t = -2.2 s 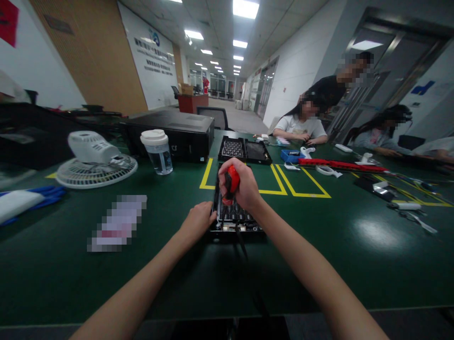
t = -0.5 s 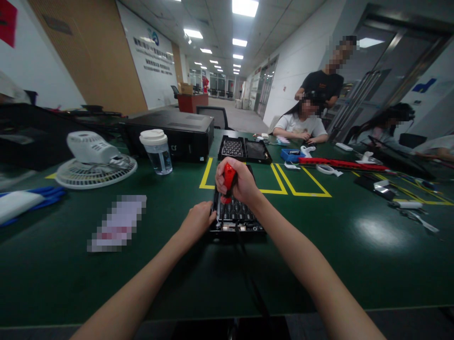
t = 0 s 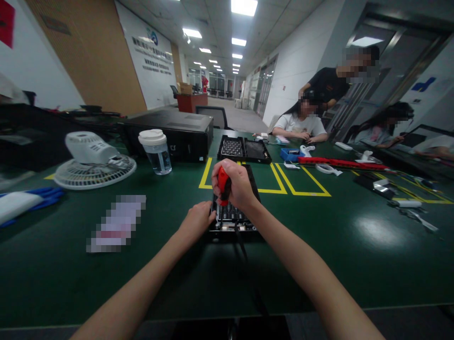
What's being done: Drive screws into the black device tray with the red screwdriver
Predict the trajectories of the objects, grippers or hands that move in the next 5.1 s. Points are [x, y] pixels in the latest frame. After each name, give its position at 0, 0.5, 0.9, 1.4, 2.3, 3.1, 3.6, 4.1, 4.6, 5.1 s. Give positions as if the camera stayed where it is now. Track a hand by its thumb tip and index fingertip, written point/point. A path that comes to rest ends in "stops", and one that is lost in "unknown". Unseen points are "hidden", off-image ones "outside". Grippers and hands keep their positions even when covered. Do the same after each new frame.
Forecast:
right hand: [224, 163]/[216, 174] [223, 164]/[218, 177] [225, 162]/[218, 175] [227, 161]/[220, 171] [237, 158]/[222, 166] [230, 157]/[225, 165] [229, 158]/[231, 173] [226, 160]/[226, 175] [226, 159]/[224, 174] [225, 159]/[221, 172]

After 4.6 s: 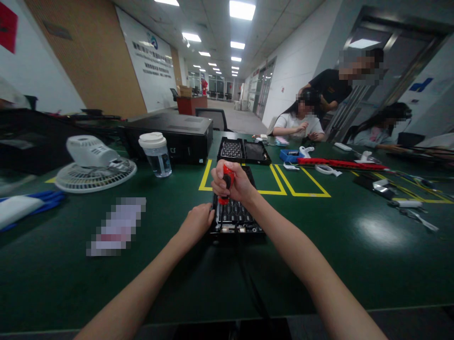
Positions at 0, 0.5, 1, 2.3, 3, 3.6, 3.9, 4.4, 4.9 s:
right hand: [225, 162]/[223, 176] [224, 161]/[220, 174] [226, 163]/[220, 174] [227, 162]/[220, 173] [233, 162]/[227, 170] [234, 161]/[224, 169] [236, 161]/[230, 169] [229, 157]/[227, 174] [230, 167]/[229, 182]

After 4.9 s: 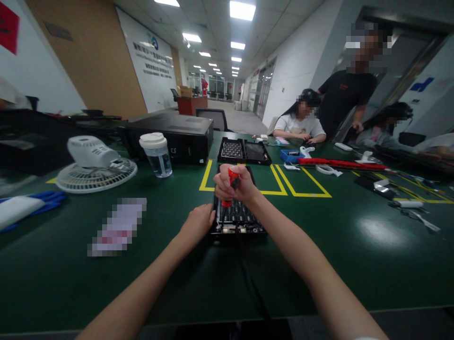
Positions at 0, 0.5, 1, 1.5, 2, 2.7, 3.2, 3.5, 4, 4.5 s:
right hand: [231, 167]/[230, 183] [227, 165]/[225, 179] [228, 163]/[222, 177] [226, 165]/[220, 176] [222, 162]/[217, 175] [234, 161]/[228, 173] [232, 163]/[226, 173] [233, 162]/[224, 172] [231, 163]/[219, 173] [237, 163]/[227, 172]

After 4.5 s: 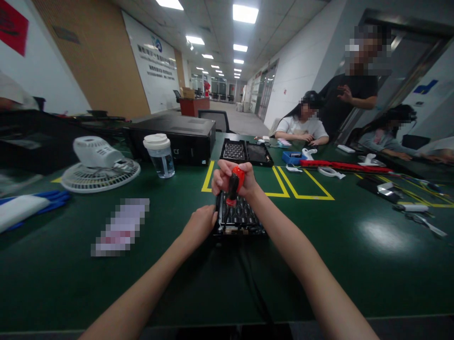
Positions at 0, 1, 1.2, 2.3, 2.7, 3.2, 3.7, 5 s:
red and black screwdriver: [233, 190] [232, 191] [233, 190] [229, 194] [226, 195] [227, 193] [227, 193] [235, 192]
right hand: [241, 165]/[231, 174] [233, 169]/[229, 183] [234, 166]/[229, 180] [229, 167]/[223, 178] [227, 167]/[222, 180] [232, 166]/[228, 179] [232, 164]/[227, 176] [246, 170]/[236, 175]

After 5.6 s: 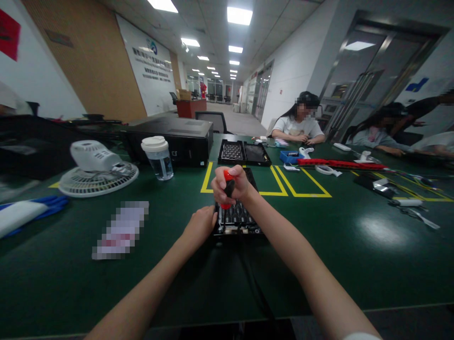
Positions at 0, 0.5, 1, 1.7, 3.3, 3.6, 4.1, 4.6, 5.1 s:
right hand: [230, 173]/[225, 182] [231, 170]/[227, 185] [227, 168]/[222, 182] [226, 167]/[221, 177] [227, 167]/[222, 176] [234, 166]/[229, 172] [236, 168]/[225, 176] [232, 163]/[224, 176] [225, 160]/[222, 180]

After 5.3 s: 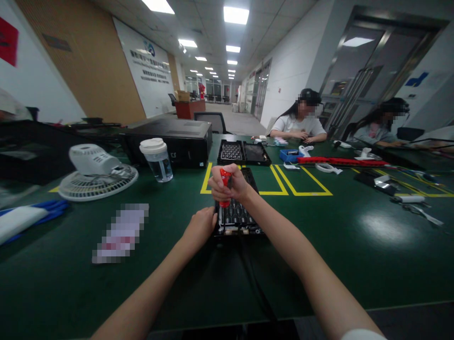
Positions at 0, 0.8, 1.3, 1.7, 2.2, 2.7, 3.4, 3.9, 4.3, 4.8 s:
right hand: [224, 161]/[222, 182] [223, 168]/[220, 183] [225, 167]/[219, 181] [216, 172]/[213, 185] [215, 169]/[213, 183] [219, 166]/[215, 181] [217, 167]/[214, 178] [233, 164]/[218, 174] [231, 169]/[219, 176] [223, 162]/[218, 175]

